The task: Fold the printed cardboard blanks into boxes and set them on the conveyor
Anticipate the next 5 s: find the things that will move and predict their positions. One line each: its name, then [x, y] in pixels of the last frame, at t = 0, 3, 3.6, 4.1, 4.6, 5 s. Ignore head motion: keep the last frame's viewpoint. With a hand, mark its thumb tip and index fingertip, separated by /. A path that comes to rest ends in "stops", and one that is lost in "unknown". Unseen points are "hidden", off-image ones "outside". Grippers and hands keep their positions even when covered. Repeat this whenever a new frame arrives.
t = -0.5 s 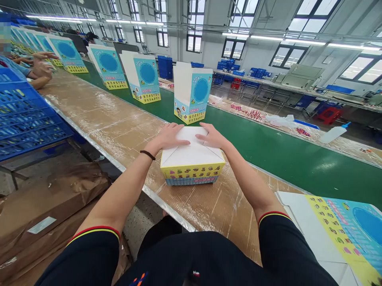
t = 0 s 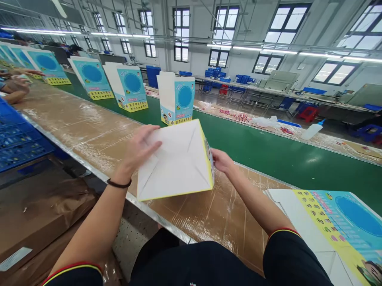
blue and yellow printed cardboard box: [176, 159] [221, 125] stops
blue and yellow printed cardboard box: [334, 230] hidden [272, 222] [261, 190] [209, 74] [159, 148]
left hand: [160, 141]/[158, 131] [222, 214]/[223, 195] [225, 187]/[223, 181] [227, 163]/[223, 156] [90, 52]/[53, 26] [10, 121]/outside

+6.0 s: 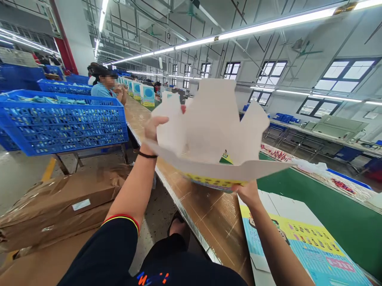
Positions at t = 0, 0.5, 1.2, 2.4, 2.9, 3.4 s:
blue and yellow printed cardboard box: [212, 143] [216, 158] [207, 177] [205, 186] [202, 185] [196, 177]
left hand: [170, 119]/[184, 104] [209, 134]/[213, 127] [189, 143]/[194, 147] [199, 169]/[198, 163] [201, 162]/[199, 156] [171, 151]/[169, 146]
right hand: [228, 185]/[248, 151] [227, 149]/[228, 139] [202, 172]/[205, 180] [210, 171]/[209, 159] [227, 157]/[219, 159] [233, 162]/[230, 165]

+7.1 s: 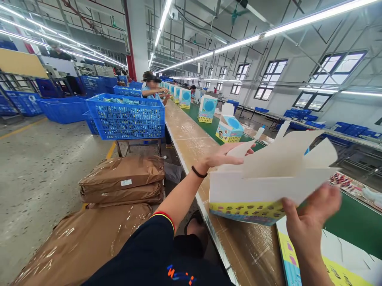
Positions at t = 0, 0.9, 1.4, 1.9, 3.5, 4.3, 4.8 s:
blue and yellow printed cardboard box: [263, 183] [264, 190] [264, 191] [256, 194] [253, 184] [356, 196] [347, 194]
blue and yellow printed cardboard box: [337, 258] [337, 258] [337, 258] [337, 258] [337, 258] [337, 258] outside
left hand: [245, 164]/[255, 152] [236, 157]/[238, 157] [237, 173]/[232, 158] unknown
right hand: [286, 196]/[345, 184] [233, 193]/[234, 204] [282, 180]/[269, 172] [260, 183]/[261, 166] [275, 180]/[273, 180] [319, 201]/[319, 187] outside

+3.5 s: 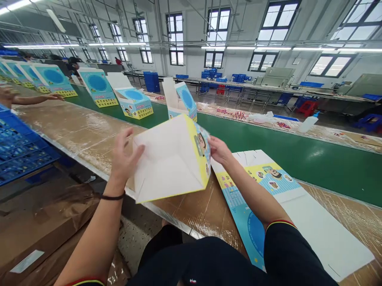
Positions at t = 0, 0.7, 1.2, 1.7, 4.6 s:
blue and yellow printed cardboard box: [173, 159] [240, 124] [236, 126] stops
blue and yellow printed cardboard box: [278, 207] [278, 207] [262, 210] [267, 210] [136, 157]
left hand: [143, 144]/[133, 131] [176, 189]/[179, 183] [200, 192]/[200, 188] [230, 191]/[226, 189] unknown
right hand: [202, 139]/[203, 139] [234, 136]/[231, 126] [281, 173]/[286, 178] unknown

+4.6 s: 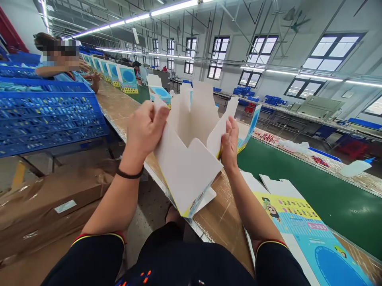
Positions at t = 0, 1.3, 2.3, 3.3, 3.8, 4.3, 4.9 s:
blue and yellow printed cardboard box: [191, 151] [213, 172] [210, 180] [200, 175] [251, 127] [259, 139] [249, 132]
right hand: [225, 135]/[229, 114] [240, 161]/[250, 143] [219, 159]/[219, 154] unknown

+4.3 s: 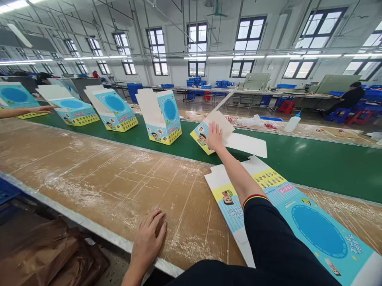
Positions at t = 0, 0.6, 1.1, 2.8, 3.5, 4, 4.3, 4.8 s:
blue and yellow printed cardboard box: [214, 133] [199, 132] [145, 129] stops
blue and yellow printed cardboard box: [295, 214] [295, 214] [273, 219] [211, 102] [163, 156] [158, 173] [179, 174] [184, 183]
left hand: [161, 223]/[165, 215] [162, 222]/[165, 214] [185, 220]/[187, 212] [65, 100]/[69, 93] [81, 135]/[42, 124] [90, 190]/[114, 137] [151, 176]/[157, 136] unknown
right hand: [204, 139]/[206, 125] [203, 153]/[200, 146] [276, 172]/[281, 175] [236, 159]/[246, 154] [208, 195]/[211, 150] [217, 168]/[255, 122] [185, 172]/[184, 161] [175, 182]/[184, 190]

